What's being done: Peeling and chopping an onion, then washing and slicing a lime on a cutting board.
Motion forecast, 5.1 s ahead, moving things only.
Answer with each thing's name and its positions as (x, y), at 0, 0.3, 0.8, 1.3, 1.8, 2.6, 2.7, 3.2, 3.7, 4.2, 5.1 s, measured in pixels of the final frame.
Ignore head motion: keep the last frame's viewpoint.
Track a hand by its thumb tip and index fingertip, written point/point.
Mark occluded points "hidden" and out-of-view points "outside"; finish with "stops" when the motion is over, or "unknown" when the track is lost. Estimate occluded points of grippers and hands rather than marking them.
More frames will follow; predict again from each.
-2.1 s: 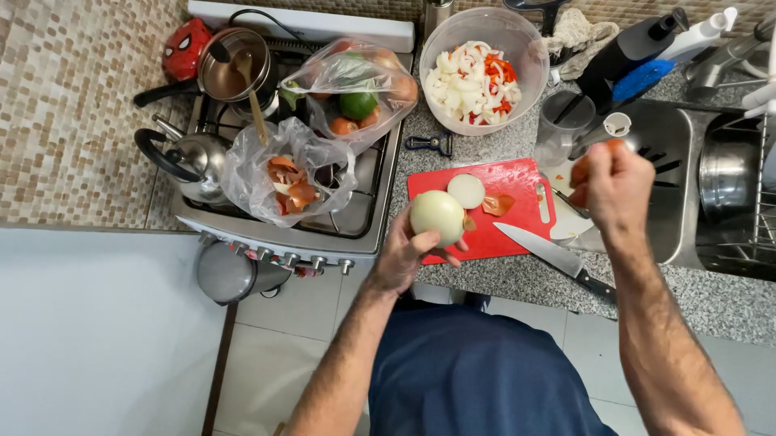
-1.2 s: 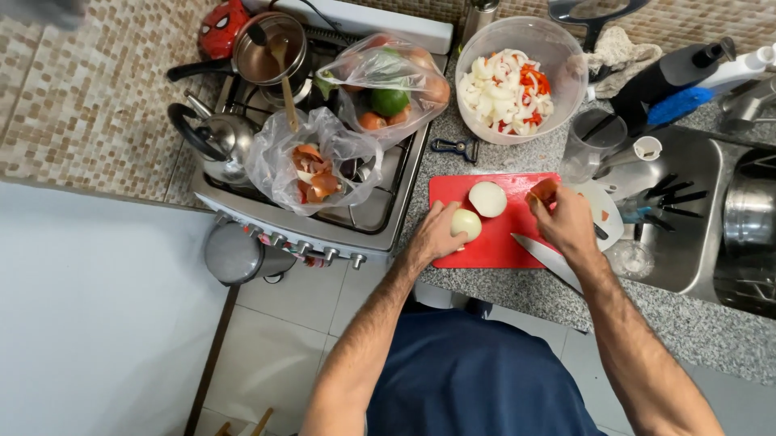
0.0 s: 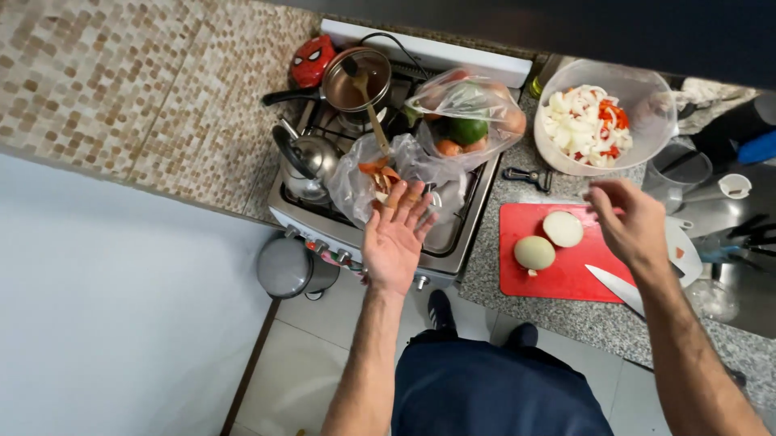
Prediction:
onion half: (563, 228) (563, 228) (566, 227) (659, 233) (680, 240) (703, 239) (702, 240) (703, 244) (706, 249) (696, 251) (710, 250)
large brown onion skin: hidden hidden hidden hidden hidden (753, 251) (752, 250) outside (756, 249) (758, 248) (758, 243)
large black-handled kitchen knife: (630, 294) (630, 294) (667, 304) outside stops
left hand: (377, 212)/(404, 182) (486, 205)/(519, 194) (571, 245)/(565, 209) (671, 227)/(650, 213) (690, 237)/(664, 218) (699, 232)/(695, 218) (701, 233)/(688, 215) (706, 235)/(689, 219) (703, 236)/(697, 218) (694, 242)/(692, 219) (708, 241)/(734, 195)
right hand: (592, 194)/(592, 187) (672, 302)/(680, 297) (661, 326)/(669, 315) (675, 260)/(696, 249) (724, 259)/(726, 260) (767, 275)/outside (750, 271)/outside (775, 259)/(755, 268) outside/(755, 264) (764, 261)/(749, 274) outside/(774, 244)

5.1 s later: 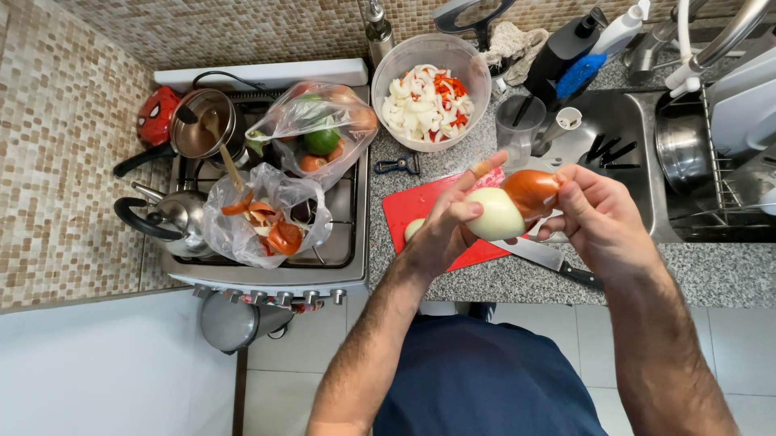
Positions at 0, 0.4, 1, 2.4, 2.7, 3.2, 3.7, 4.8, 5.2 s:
peeled onion half: (415, 230) (415, 230) (415, 230) (415, 230) (415, 230) (415, 230) (415, 230) (418, 200) (400, 191)
onion half: (493, 213) (500, 200) (452, 233) (467, 203) (465, 215) stops
large brown onion skin: (531, 193) (541, 185) (449, 194) (278, 191) stops
large black-handled kitchen knife: (549, 259) (549, 259) (549, 259) (563, 257) (554, 265) (526, 256) (525, 253) (505, 241) (539, 250)
left hand: (477, 211)/(505, 153) (502, 221)/(486, 158) (459, 252)/(452, 218) (475, 208)/(462, 192) (460, 221)/(461, 184) (467, 232)/(480, 211) (464, 236)/(478, 212) (425, 218)/(421, 192) (444, 229)/(466, 204)
right hand: (568, 185)/(549, 188) (584, 185)/(564, 183) (483, 202)/(485, 196) (591, 285)/(598, 278) (583, 293)/(590, 288) (550, 279)/(557, 271) (552, 274)/(558, 265) (528, 264)/(537, 262) (554, 282)/(561, 283)

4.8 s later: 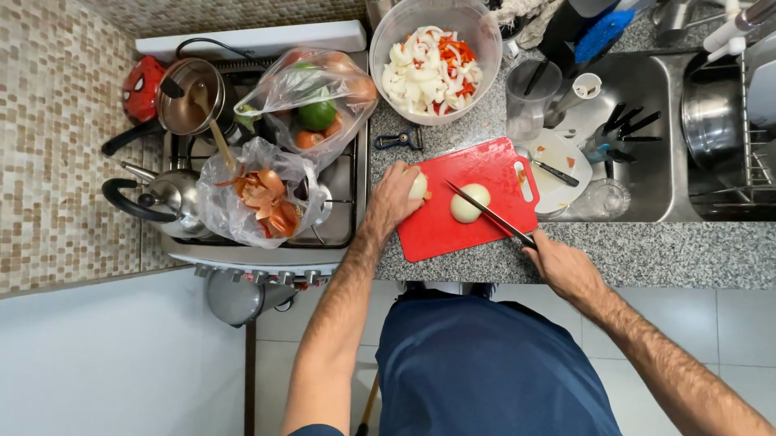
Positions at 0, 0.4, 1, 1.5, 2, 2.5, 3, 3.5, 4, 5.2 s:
peeled onion half: (415, 185) (396, 175) stops
large black-handled kitchen knife: (506, 225) (541, 235) (499, 234) (510, 226) (499, 234) (489, 227) (481, 219) (481, 224) (481, 217) (545, 189)
left hand: (422, 202)/(418, 175) (442, 214)/(465, 188) (476, 227)/(466, 198) (478, 226)/(460, 194) (471, 212)/(470, 199) (470, 215)/(467, 200) (473, 214)/(470, 200) (469, 215)/(464, 201) (468, 215)/(463, 200) (424, 114)/(432, 95)
right hand: (528, 251)/(538, 248) (554, 271)/(562, 270) (507, 271)/(516, 269) (518, 256)/(527, 257) (511, 263)/(519, 261) (500, 255)/(510, 256) (491, 250)/(503, 253) (491, 255)/(503, 257) (488, 244)/(500, 245) (548, 215)/(570, 227)

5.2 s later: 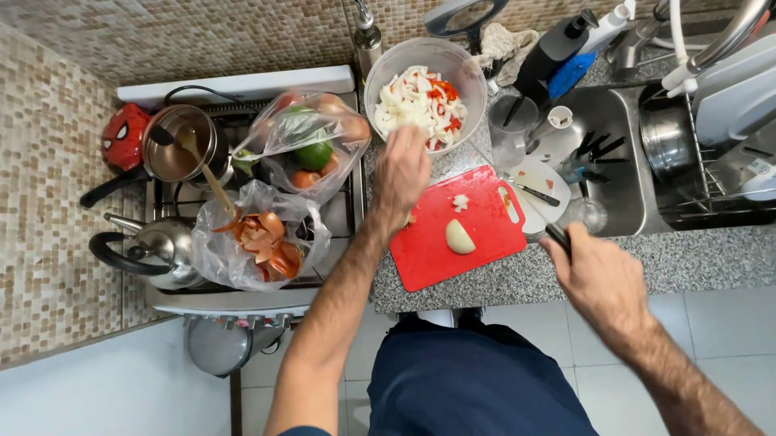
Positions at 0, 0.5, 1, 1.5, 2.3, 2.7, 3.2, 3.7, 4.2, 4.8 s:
large black-handled kitchen knife: (541, 216) (489, 269) (483, 263) (481, 253) (482, 260) (473, 249) (488, 198) (490, 129) (522, 181) (481, 265)
left hand: (419, 149)/(425, 132) (460, 243)/(458, 235) (462, 242)/(462, 237) (458, 240)/(455, 235) (459, 240)/(457, 239) (463, 238)/(460, 238) (452, 220)/(457, 208) (429, 133)/(458, 98) (437, 175)/(442, 165) (458, 249)/(456, 238)
right hand: (548, 241)/(569, 252) (499, 298)/(509, 302) (491, 292)/(505, 298) (491, 287)/(503, 293) (489, 287)/(504, 295) (481, 278)/(494, 282) (506, 233)/(522, 235) (523, 159)/(527, 149) (534, 224)/(555, 231) (490, 294)/(503, 308)

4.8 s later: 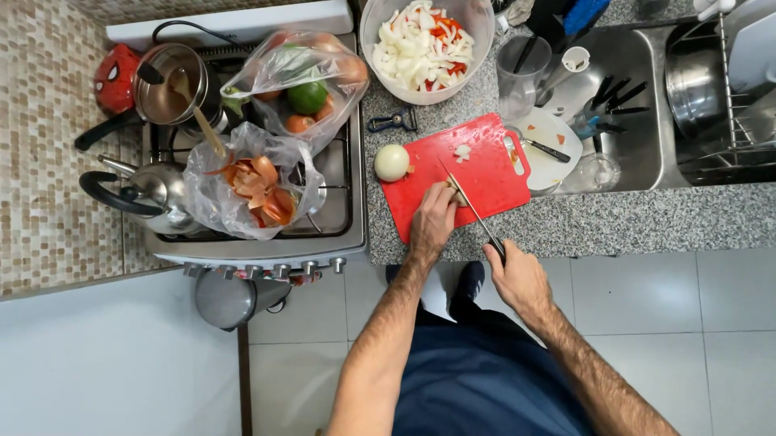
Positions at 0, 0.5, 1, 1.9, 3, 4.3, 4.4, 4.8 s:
large black-handled kitchen knife: (479, 218) (483, 219) (481, 216) (475, 118) (490, 110) (475, 215) (475, 214) (473, 207)
left hand: (457, 204)/(455, 192) (457, 202)/(457, 193) (457, 202)/(456, 194) (436, 139)/(455, 113) (384, 48)/(409, 4) (456, 202)/(453, 192) stops
right hand: (487, 246)/(501, 262) (488, 242)/(503, 259) (487, 240)/(502, 256) (490, 157)/(513, 158) (503, 138)/(528, 153) (484, 239)/(498, 255) (482, 237)/(496, 251) (482, 236)/(500, 244)

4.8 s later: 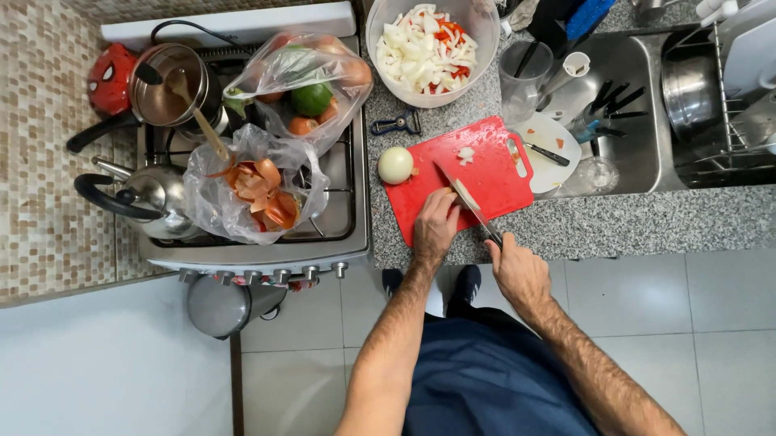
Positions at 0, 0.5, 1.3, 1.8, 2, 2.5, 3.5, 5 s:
large black-handled kitchen knife: (478, 214) (480, 109) (485, 104) (500, 128) (493, 207) (481, 228) (471, 214) (477, 222)
left hand: (459, 206)/(457, 195) (450, 129)/(462, 120) (415, 114)/(429, 98) (414, 127)/(424, 114) (449, 196)/(450, 186) (458, 207)/(454, 200) stops
right hand: (487, 243)/(505, 252) (498, 151)/(522, 148) (495, 142)/(517, 146) (510, 165)/(531, 174) (502, 231)/(514, 249) (490, 249)/(501, 271) (480, 244)/(498, 252) (495, 254)/(512, 265)

